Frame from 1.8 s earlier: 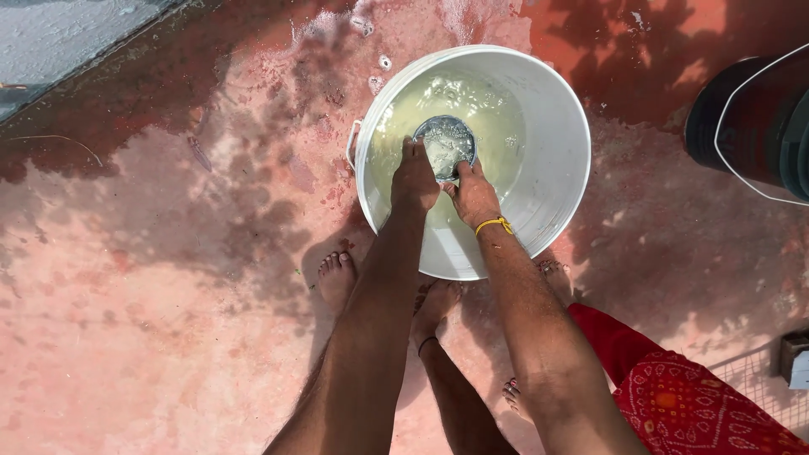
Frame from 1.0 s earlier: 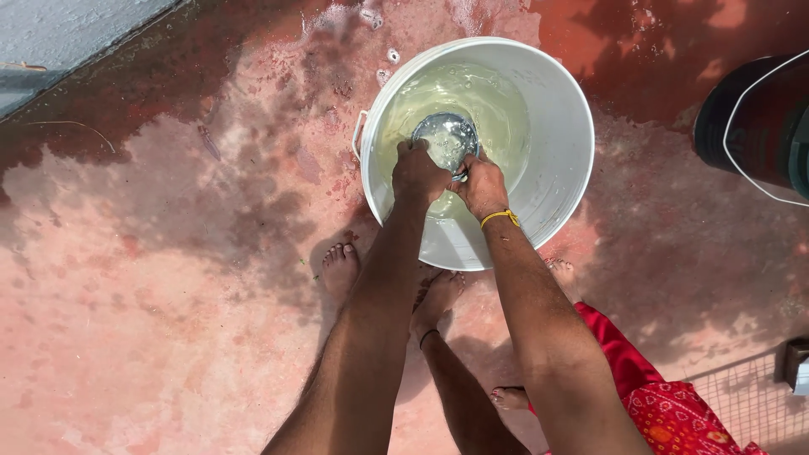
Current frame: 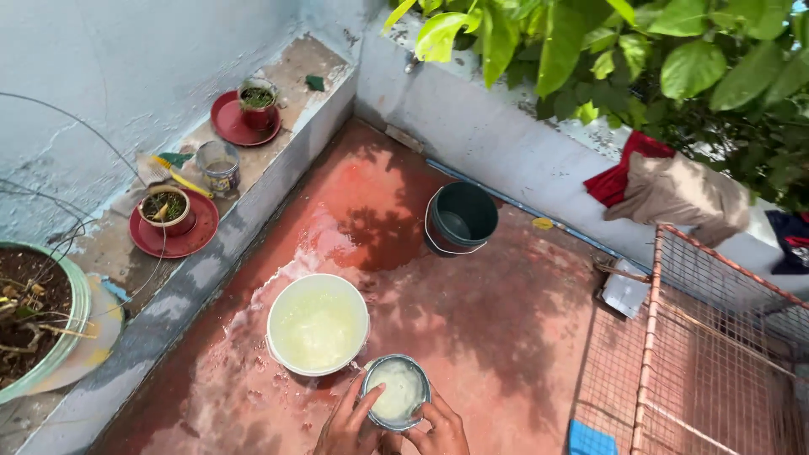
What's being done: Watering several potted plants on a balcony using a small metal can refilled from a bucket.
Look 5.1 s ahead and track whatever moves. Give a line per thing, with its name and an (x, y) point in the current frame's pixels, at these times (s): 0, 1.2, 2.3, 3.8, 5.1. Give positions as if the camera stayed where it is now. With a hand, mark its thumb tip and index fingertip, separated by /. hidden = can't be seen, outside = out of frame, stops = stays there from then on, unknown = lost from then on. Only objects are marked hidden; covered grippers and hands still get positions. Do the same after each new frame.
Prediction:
small blue and white can: (394, 392) outside outside hidden hidden
left hand: (379, 433)/(381, 391) outside outside unknown
right hand: (403, 428)/(412, 415) outside unknown

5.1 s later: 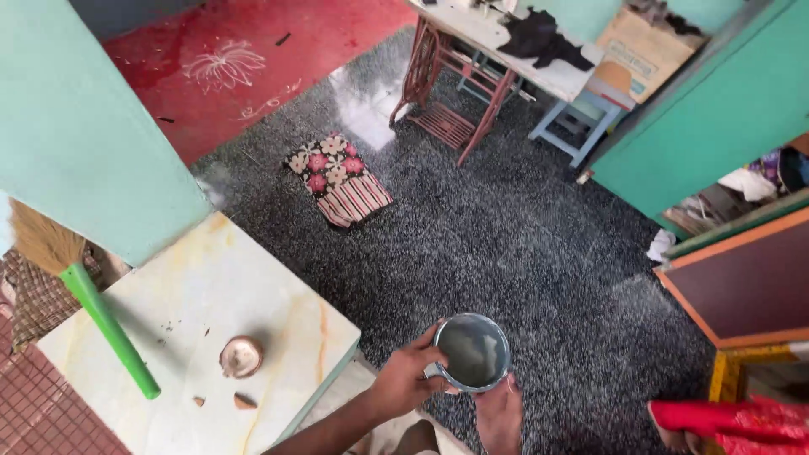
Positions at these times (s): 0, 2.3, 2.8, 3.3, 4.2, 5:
small blue and white can: (470, 353) outside outside outside outside outside
left hand: (453, 389)/(445, 363) outside outside outside outside outside

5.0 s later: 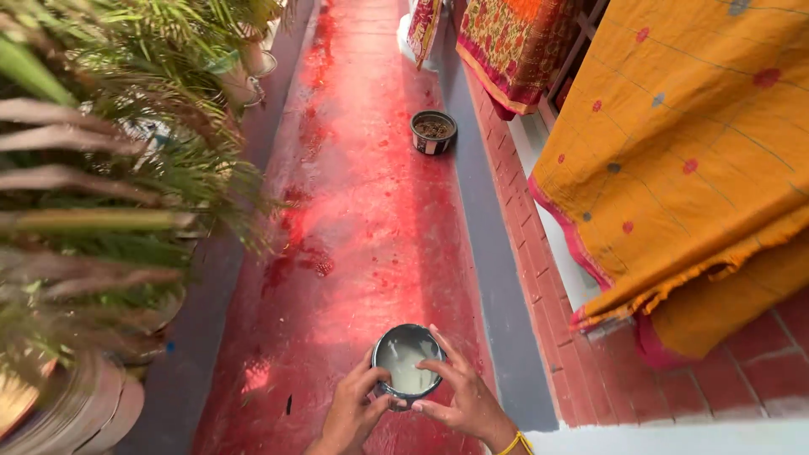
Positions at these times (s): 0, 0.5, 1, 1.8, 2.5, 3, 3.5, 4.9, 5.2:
small blue and white can: (408, 364) (432, 178) (436, 92) outside outside outside outside outside outside
left hand: (396, 401)/(387, 383) (420, 199)/(418, 188) (431, 104)/(428, 93) (405, 1)/outside outside outside outside outside outside
right hand: (416, 402)/(419, 366) (443, 201)/(448, 193) (441, 106)/(448, 100) (412, 14)/(417, 10) outside outside outside outside outside

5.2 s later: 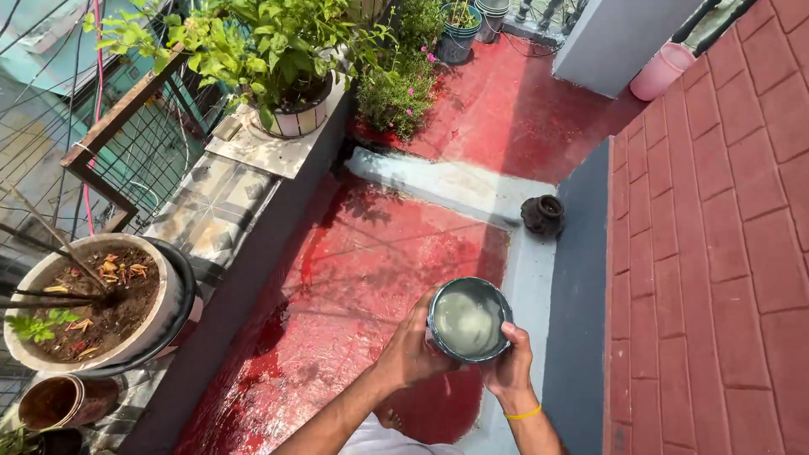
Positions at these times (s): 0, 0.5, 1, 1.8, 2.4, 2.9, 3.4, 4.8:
small blue and white can: (469, 321) (491, 165) (512, 79) outside outside outside outside outside
left hand: (465, 367)/(445, 288) (491, 184)/(467, 126) (512, 89)/(498, 44) outside outside outside outside outside
right hand: (509, 327)/(481, 311) (519, 172)/(497, 169) (535, 89)/(518, 90) outside outside outside outside outside

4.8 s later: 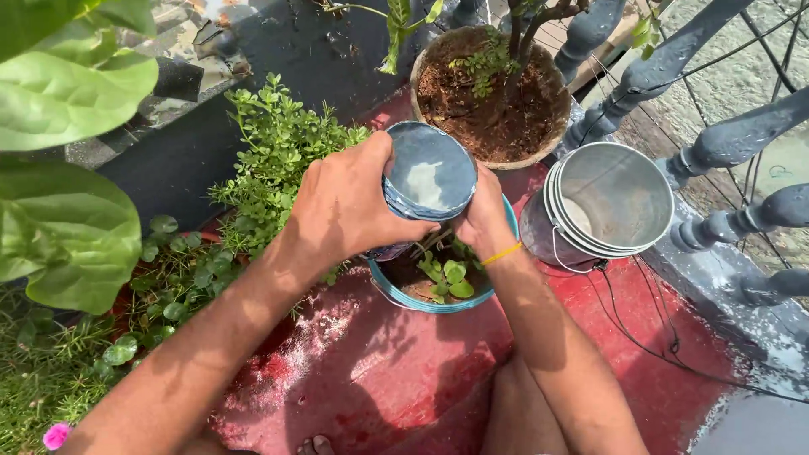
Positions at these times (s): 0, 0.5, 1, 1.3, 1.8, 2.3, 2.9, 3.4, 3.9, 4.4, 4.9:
small blue and white can: (423, 179) (433, 179) (407, 190) (423, 202) (423, 195) (400, 184) (394, 203) (365, 198) (346, 202) (356, 210) (332, 180)
left hand: (431, 225)/(393, 160) (436, 224)/(393, 163) (410, 225)/(375, 173) (419, 245)/(385, 185) (427, 244)/(386, 182) (407, 229)/(366, 177) (400, 249)/(362, 188) (381, 236)/(316, 190) (268, 182)/(298, 177) (303, 163)/(325, 159) (248, 145)/(268, 129)
right hand: (458, 157)/(445, 155) (458, 150)/(433, 149) (433, 164)/(418, 163) (434, 169)/(413, 173) (450, 177)/(435, 172) (422, 164)/(409, 160) (414, 177)/(405, 176) (400, 245)/(408, 192) (357, 233)/(389, 179) (357, 232)/(390, 176) (324, 199)/(358, 140)

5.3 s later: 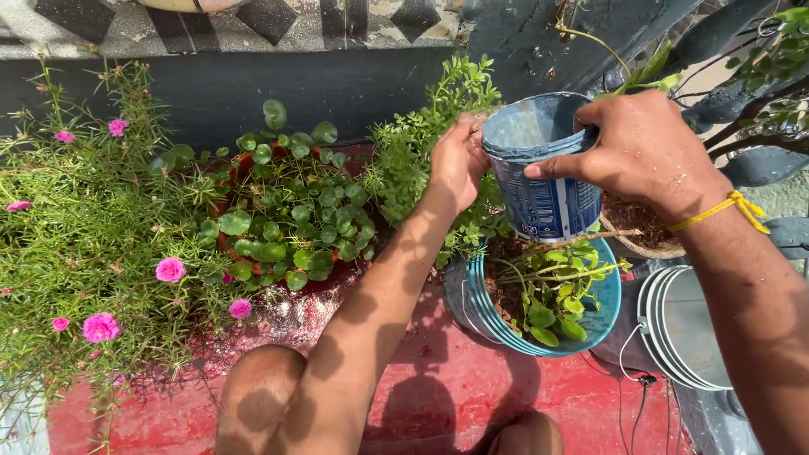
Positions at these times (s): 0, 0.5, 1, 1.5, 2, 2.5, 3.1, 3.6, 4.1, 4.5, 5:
small blue and white can: (544, 166) (549, 199) (550, 179) (560, 187) (541, 194) (541, 196) (551, 153) (697, 135) (701, 116) (683, 107) (702, 88)
left hand: (462, 117)/(480, 113) (479, 129)/(500, 134) (436, 112)/(456, 112) (472, 127)/(496, 129) (456, 115)/(480, 123) (435, 134)/(454, 134) (562, 198)/(541, 109) (668, 180)/(689, 104) (678, 173)/(754, 98) (668, 165)/(776, 104) (712, 129)/(800, 92)
right hand: (532, 176)/(584, 140) (540, 214)/(590, 182) (534, 187)/(588, 159) (546, 193)/(597, 163) (529, 195)/(579, 170) (524, 194)/(573, 164) (557, 180)/(588, 168) (701, 150)/(672, 140) (699, 147)/(682, 133) (704, 144)/(685, 124) (729, 123)/(699, 102)

